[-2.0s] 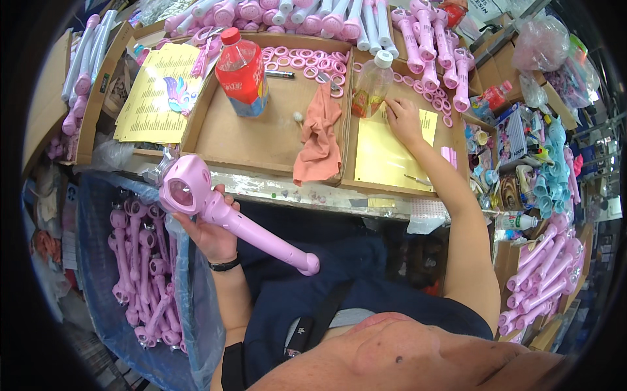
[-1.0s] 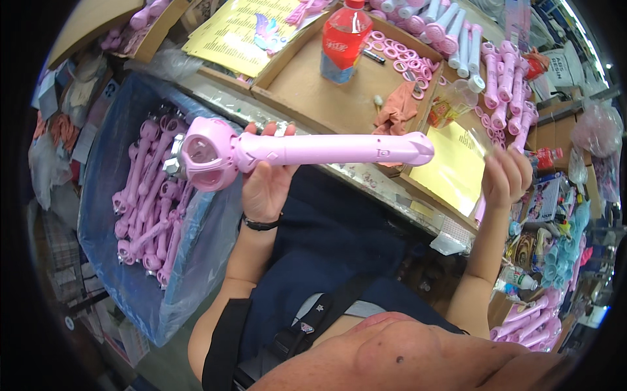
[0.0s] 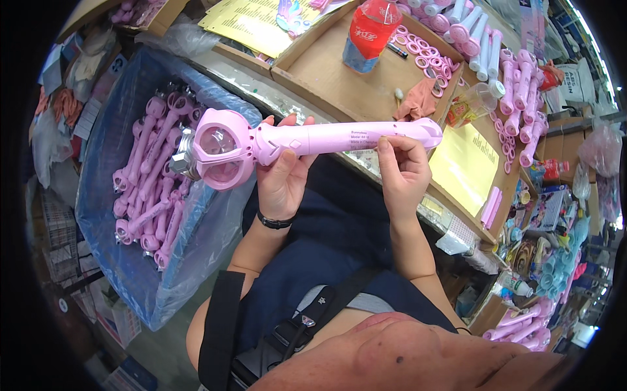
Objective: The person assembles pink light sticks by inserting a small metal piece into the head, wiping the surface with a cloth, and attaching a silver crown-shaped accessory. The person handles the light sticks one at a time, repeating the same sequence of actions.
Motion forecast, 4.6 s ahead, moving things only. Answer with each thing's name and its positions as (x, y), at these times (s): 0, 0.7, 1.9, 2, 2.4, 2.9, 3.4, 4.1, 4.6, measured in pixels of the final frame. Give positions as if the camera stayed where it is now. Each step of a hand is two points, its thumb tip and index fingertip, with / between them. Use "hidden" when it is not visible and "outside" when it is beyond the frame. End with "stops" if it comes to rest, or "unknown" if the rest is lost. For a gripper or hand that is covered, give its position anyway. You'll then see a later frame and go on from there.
pink light stick with silver crown: (308, 141) (307, 139) (316, 97) (331, 87) (337, 97) (534, 66) (517, 62) hidden hidden
salmon-orange cloth: (418, 102) (418, 102) (418, 102) (418, 102) (418, 102) (418, 102) (418, 102) (418, 102) (409, 113)
clear printed sticker label: (363, 141) (363, 139) (337, 153) (346, 148) (355, 161) hidden hidden hidden hidden
right hand: (381, 143)/(384, 140) (374, 142)/(382, 139) (330, 216)/(326, 193) (338, 200)/(342, 177) (351, 196)/(369, 174) (522, 89)/(519, 96) (509, 71)/(504, 76) (540, 160)/(542, 161) (406, 159)/(408, 140)

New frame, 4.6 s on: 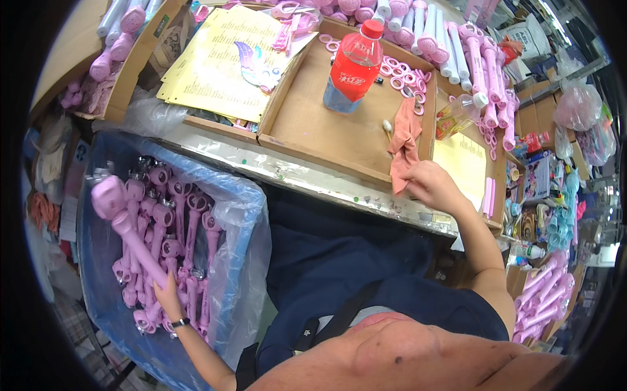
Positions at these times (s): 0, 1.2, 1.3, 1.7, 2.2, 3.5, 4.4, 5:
pink light stick with silver crown: (131, 237) (340, 180) (344, 175) (375, 224) (289, 244) (316, 228) (342, 245) (333, 224)
salmon-orange cloth: (405, 147) (339, 186) (339, 222) (363, 209) (350, 278) (374, 146) (395, 177) (381, 192)
left hand: (171, 272)/(165, 271) (362, 246)/(341, 223) (360, 246)/(343, 223) (324, 244)/(284, 193) (206, 255)/(214, 183) (325, 211)/(275, 188) (352, 243)/(346, 195) (328, 212)/(317, 182)
right hand: (410, 189)/(408, 171) (333, 196)/(322, 190) (330, 226)/(318, 215) (341, 221)/(333, 191) (362, 285)/(335, 270) (336, 173)/(328, 152) (387, 158)/(360, 141) (372, 168)/(346, 159)

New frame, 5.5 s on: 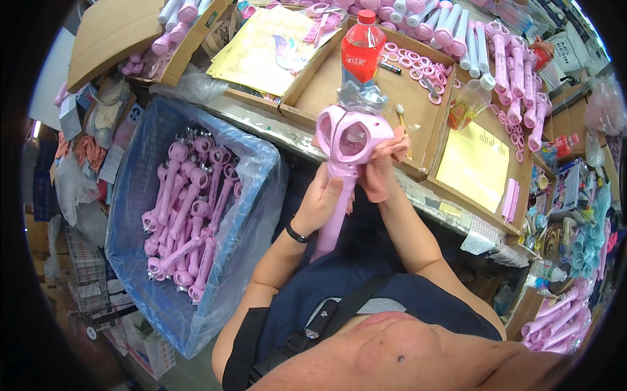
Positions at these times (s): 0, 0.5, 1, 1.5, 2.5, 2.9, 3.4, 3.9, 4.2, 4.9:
pink light stick with silver crown: (342, 181) (350, 189) (356, 181) (357, 180) (345, 186) (301, 177) (297, 168) (312, 178) (289, 169) (301, 187)
salmon-orange cloth: (392, 150) (400, 168) (401, 166) (400, 166) (407, 161) (414, 105) (402, 120) stops
left hand: (337, 178)/(347, 168) (322, 171)/(365, 191) (360, 190)/(347, 166) (366, 192)/(343, 155) (355, 196)/(342, 167) (271, 161)/(326, 158) (235, 148)/(288, 115) (242, 158)/(296, 115) (241, 145)/(287, 119) (264, 142)/(314, 142)
right hand: (368, 141)/(350, 138) (386, 139)/(372, 124) (405, 132)/(365, 126) (382, 142)/(380, 131) (391, 144)/(391, 129) (413, 118)/(428, 102) (327, 250)/(320, 227) (351, 240)/(339, 227) (473, 166)/(470, 167) (483, 199)/(484, 210)

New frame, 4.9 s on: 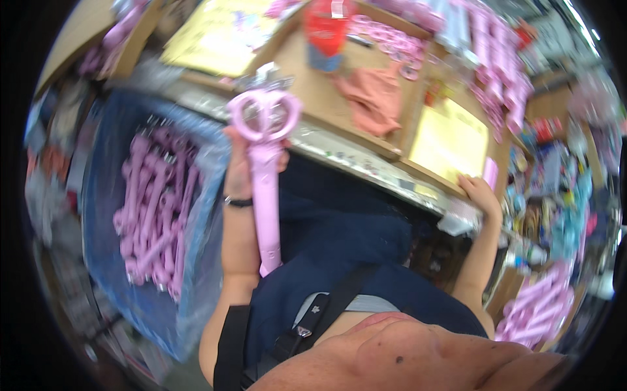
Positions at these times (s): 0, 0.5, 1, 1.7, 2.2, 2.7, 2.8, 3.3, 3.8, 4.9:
pink light stick with silver crown: (265, 176) (276, 183) (282, 188) (293, 188) stops
left hand: (221, 130)/(276, 125) (240, 127)/(291, 118) (259, 137)/(287, 125) (297, 150)/(275, 115) (314, 161)/(276, 118) (316, 162)/(271, 119) (315, 162)/(270, 119) (317, 164)/(273, 122) stops
right hand: (460, 178)/(461, 189) (483, 168)/(482, 157) (332, 168)/(334, 162) (339, 169)/(338, 158) (340, 172)/(341, 163) (338, 171)/(338, 163) (337, 172)/(337, 164) (336, 168)/(335, 163) stops

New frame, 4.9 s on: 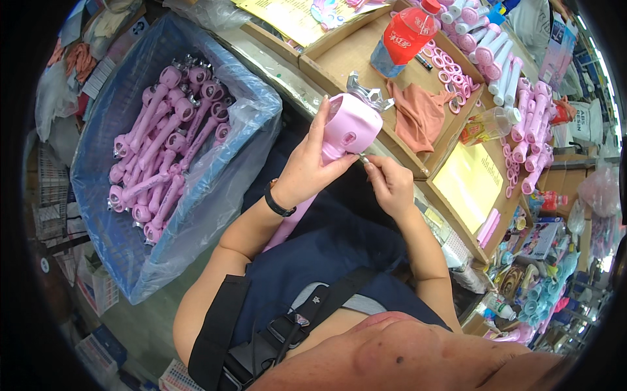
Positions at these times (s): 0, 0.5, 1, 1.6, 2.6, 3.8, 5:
pink light stick with silver crown: (322, 170) (323, 171) (311, 164) (317, 166) (331, 159) (325, 187) (334, 132)
thin metal tool: (363, 158) (362, 158) (354, 149) (364, 153) hidden hidden (356, 197)
left hand: (353, 159)/(325, 98) (353, 158)/(327, 101) (324, 121)/(341, 122) (342, 140)/(337, 123) (346, 176)/(333, 120) (331, 212)/(348, 160) (343, 126)/(352, 117)
right hand: (369, 164)/(368, 162) (363, 166)/(367, 164) (363, 163)/(371, 156) (362, 158)/(368, 152) (360, 174)/(352, 183) (353, 210)/(341, 203) (322, 201)/(350, 192)

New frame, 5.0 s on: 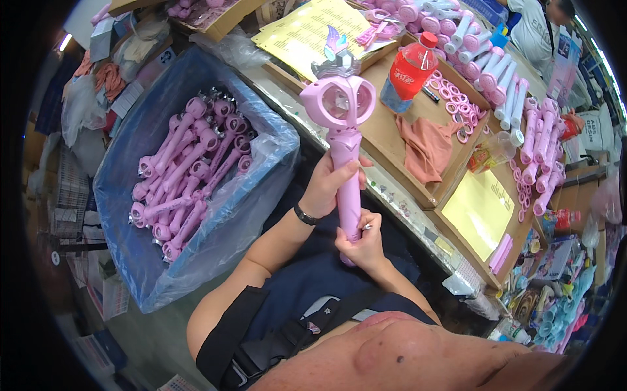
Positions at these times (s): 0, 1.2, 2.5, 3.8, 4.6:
pink light stick with silver crown: (346, 166) (337, 170) (335, 166) (312, 171) (331, 179)
thin metal tool: (367, 227) (360, 241) (367, 152) (347, 165) (360, 169)
left hand: (352, 160)/(362, 152) (293, 133)/(356, 116) (306, 131)/(342, 120) (265, 125)/(334, 139) (309, 167)/(337, 142)
right hand: (335, 230)/(361, 222) (327, 238)/(353, 231) (371, 162)/(383, 158) (358, 186)/(365, 174) (367, 180)/(373, 176)

